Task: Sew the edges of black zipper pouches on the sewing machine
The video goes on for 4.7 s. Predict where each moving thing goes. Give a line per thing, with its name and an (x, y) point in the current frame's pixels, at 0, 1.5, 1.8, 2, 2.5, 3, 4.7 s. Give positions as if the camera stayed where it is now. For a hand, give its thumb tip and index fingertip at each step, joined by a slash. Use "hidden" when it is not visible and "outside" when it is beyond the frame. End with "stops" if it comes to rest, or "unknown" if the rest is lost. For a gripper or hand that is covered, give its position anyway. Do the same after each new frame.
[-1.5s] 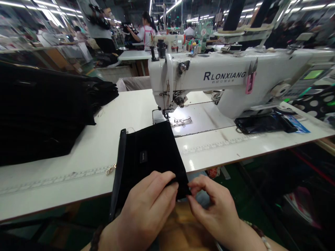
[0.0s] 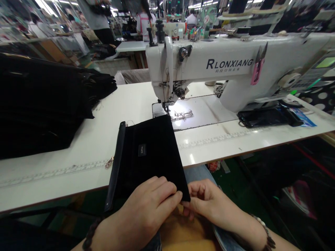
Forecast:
black zipper pouch: (148, 160) hidden (146, 149) (146, 141) (145, 122) (144, 109) (126, 126)

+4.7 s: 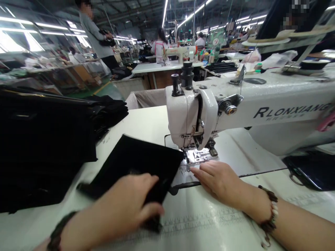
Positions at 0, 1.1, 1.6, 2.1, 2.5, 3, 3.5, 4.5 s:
black zipper pouch: (135, 178) hidden (145, 204) (149, 211) (147, 220) (149, 222) (150, 223) (149, 219)
right hand: (198, 174)/(192, 171) (197, 193)/(195, 187) (194, 181)/(186, 165) (205, 187)/(195, 182) (218, 235)/(204, 227) (225, 249)/(210, 240) outside/(203, 245) outside

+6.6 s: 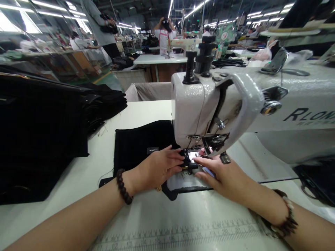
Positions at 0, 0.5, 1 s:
left hand: (180, 167)/(186, 164) (176, 176)/(187, 169) (178, 168)/(187, 164)
right hand: (199, 169)/(195, 159) (199, 176)/(193, 165) (195, 169)/(190, 163)

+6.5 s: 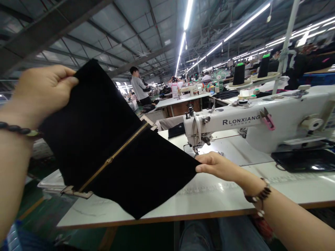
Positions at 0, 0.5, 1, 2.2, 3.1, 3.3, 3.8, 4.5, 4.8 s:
black zipper pouch: (116, 150) (151, 157) (168, 207) (188, 213) (184, 214) (176, 209) (163, 203) (176, 189) (178, 189)
right hand: (191, 169)/(195, 176) (192, 196)/(193, 209) (199, 229)/(196, 241) (194, 191)/(205, 205) (194, 195)/(212, 207) (196, 192)/(204, 200) (189, 197)/(187, 184) (201, 178)/(197, 179) (198, 178)/(196, 179)

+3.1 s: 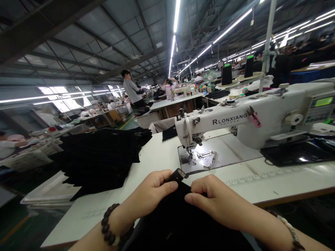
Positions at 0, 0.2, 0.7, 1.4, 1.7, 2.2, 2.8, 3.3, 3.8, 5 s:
black zipper pouch: (175, 220) (168, 215) (155, 210) (171, 193) (173, 192) (178, 178) (177, 177) (176, 177) (176, 177) (174, 169)
left hand: (180, 184)/(179, 189) (173, 175)/(173, 181) (170, 171)/(167, 177) (185, 165)/(185, 168) (182, 164)/(180, 165) (186, 150)/(189, 149) (186, 151)/(189, 152) stops
right hand: (186, 199)/(203, 210) (188, 195)/(196, 203) (181, 201)/(180, 187) (195, 180)/(191, 181) (193, 180)/(191, 181) (197, 167)/(196, 169) (198, 171)/(193, 171) (197, 170)/(193, 170) (196, 170)/(191, 170) (200, 163)/(193, 161)

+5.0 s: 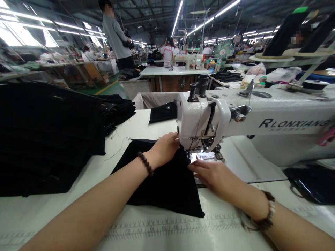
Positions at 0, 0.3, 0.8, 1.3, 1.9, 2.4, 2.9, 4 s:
black zipper pouch: (160, 178) (152, 175) (153, 178) (154, 179) (153, 176) stops
metal swing-away seam guide: (220, 171) (219, 172) (208, 161) stops
right hand: (201, 175)/(190, 168) (220, 179)/(220, 175) (205, 194)/(202, 185) (208, 221)/(203, 211) (206, 223)/(203, 216) (195, 227)/(193, 197) (189, 228)/(191, 195) (214, 243)/(203, 223)

